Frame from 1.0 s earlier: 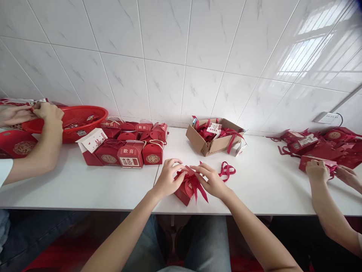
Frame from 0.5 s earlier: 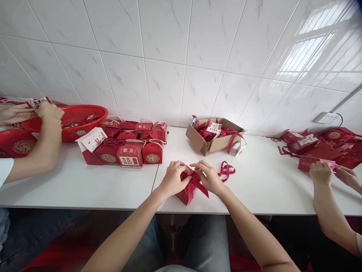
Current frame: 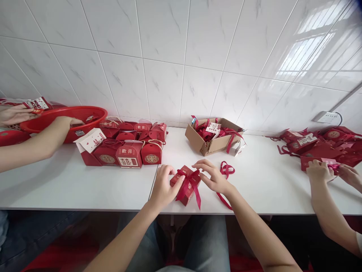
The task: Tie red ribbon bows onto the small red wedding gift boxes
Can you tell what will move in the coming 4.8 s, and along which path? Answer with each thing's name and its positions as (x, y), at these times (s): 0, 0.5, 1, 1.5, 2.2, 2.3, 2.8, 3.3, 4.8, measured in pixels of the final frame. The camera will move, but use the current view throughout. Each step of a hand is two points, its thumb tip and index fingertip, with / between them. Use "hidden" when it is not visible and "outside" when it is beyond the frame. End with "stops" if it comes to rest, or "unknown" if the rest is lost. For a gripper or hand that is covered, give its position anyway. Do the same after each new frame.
left hand: (182, 178)/(176, 179) (180, 190)/(175, 199) (176, 189)/(169, 198) (185, 171)/(187, 167) (185, 169)/(184, 171) (184, 169)/(184, 171) (183, 169)/(183, 171) (181, 170)/(182, 164) (192, 180)/(193, 181)
right hand: (200, 174)/(191, 168) (193, 177)/(186, 179) (195, 178)/(188, 174) (194, 178)/(187, 176) (197, 181)/(189, 180) (197, 181)/(187, 179) (199, 184)/(185, 184) (199, 182)/(189, 178) (203, 176)/(208, 176)

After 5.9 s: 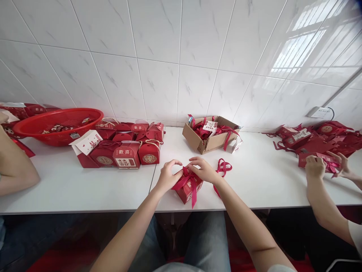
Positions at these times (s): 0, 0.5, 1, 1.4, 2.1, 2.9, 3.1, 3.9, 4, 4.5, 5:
red gift box with ribbon bow: (188, 185) (188, 186) (188, 184) (188, 184) (185, 184) (187, 185) (189, 186) (189, 186) (189, 187) (188, 183) (226, 173)
left hand: (181, 170)/(183, 166) (181, 169)/(180, 172) (179, 172)/(179, 171) (184, 171)/(184, 171) (185, 168)/(182, 171) (178, 165)/(178, 166) (190, 178)/(190, 178) (188, 178)/(189, 181) (189, 178)/(190, 180) (172, 178)/(174, 174) (176, 187)/(180, 180)
right hand: (189, 166)/(186, 170) (186, 173)/(186, 172) (198, 166)/(196, 165) (199, 172)/(200, 174) (199, 180)/(184, 183) (201, 175)/(200, 173) (199, 181)/(203, 182) (200, 179)/(205, 184) (200, 178)/(205, 183) (189, 208)/(207, 178) (225, 184)/(246, 171)

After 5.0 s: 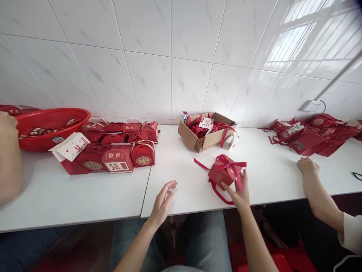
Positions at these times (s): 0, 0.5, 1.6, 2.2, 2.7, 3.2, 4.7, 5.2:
red gift box with ribbon bow: (224, 172) (307, 158) stops
red gift box with rope handle: (143, 155) (143, 155) (143, 156) (166, 162) (180, 167) stops
red ribbon: (205, 167) (205, 167) (205, 167) (205, 167) (205, 167) (205, 167) (203, 182) (201, 186)
red ribbon: (215, 189) (215, 189) (215, 189) (215, 189) (215, 189) (214, 187) (218, 177) (218, 177)
small white printed card: (232, 140) (232, 140) (232, 140) (232, 140) (232, 140) (232, 140) (246, 147) hidden
left hand: (173, 190)/(176, 183) (173, 190)/(177, 183) (150, 159)/(139, 151) (161, 167)/(165, 159) (172, 168)/(164, 157) (160, 164)/(153, 159) (192, 201)/(194, 205) (191, 203)/(194, 205)
right hand: (223, 184)/(244, 169) (239, 180)/(239, 184) (230, 180)/(237, 175) (230, 180)/(238, 175) unknown

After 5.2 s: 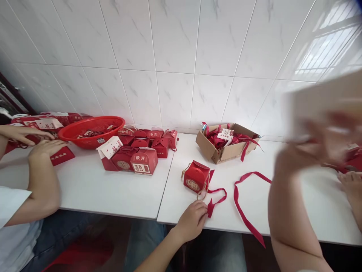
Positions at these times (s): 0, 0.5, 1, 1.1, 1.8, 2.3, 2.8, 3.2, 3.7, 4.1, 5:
red ribbon: (221, 196) (215, 200) (217, 205) (216, 213) outside outside outside (223, 225) (227, 204) (221, 199) (219, 201)
red gift box with cord handle: (170, 138) (170, 138) (170, 138) (170, 138) (170, 138) (170, 138) (170, 138) (170, 138) (170, 138) (172, 136) (201, 126)
red gift box with white label: (156, 134) (156, 134) (156, 134) (156, 134) (156, 134) (156, 134) (156, 134) (156, 134) (156, 134) (164, 133) (182, 131)
left hand: (206, 213)/(210, 217) (207, 209)/(210, 216) (210, 236)/(211, 243) (211, 249)/(212, 257) outside outside outside (167, 207)/(164, 191) (148, 165)/(142, 154) (172, 129)/(162, 129) (188, 126)/(184, 125)

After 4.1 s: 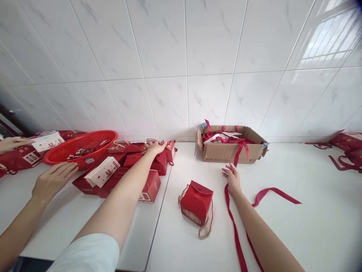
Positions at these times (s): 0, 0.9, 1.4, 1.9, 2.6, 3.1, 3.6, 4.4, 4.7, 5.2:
red ribbon: (233, 223) (233, 222) (234, 227) (235, 230) (235, 228) stops
red gift box with cord handle: (168, 150) (199, 139) stops
red gift box with white label: (159, 147) (180, 142) (186, 140) stops
red gift box with gold emblem: (159, 162) (159, 162) (159, 162) (159, 162) (164, 162) (168, 152) (196, 152) stops
red gift box with gold emblem: (134, 160) (134, 160) (134, 160) (134, 160) (134, 160) (134, 160) (146, 158) (180, 151) stops
red gift box with gold emblem: (135, 148) (135, 148) (135, 148) (135, 148) (135, 148) (135, 148) (135, 148) (135, 148) (135, 148) (144, 152)
left hand: (168, 142)/(158, 142) (186, 136)/(183, 135) (188, 131)/(182, 130) (154, 155)/(147, 146) (163, 171)/(161, 149) (167, 161)/(166, 143) (152, 161)/(151, 141) (178, 158)/(180, 139) (181, 156)/(178, 136) unknown

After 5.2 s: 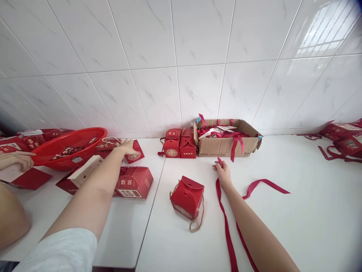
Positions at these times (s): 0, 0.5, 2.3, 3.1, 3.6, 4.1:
red ribbon: (226, 219) (227, 222) (228, 223) (228, 224) (227, 222) (230, 228)
red gift box with gold emblem: (138, 150) (145, 153) (257, 163) stops
red gift box with white label: (135, 183) (135, 183) (135, 183) (207, 147) (233, 158) (233, 158)
right hand: (216, 165)/(216, 163) (217, 164)/(217, 163) (216, 163)/(214, 163) (213, 173)/(214, 174) (216, 171)/(214, 171) (214, 178)/(213, 177)

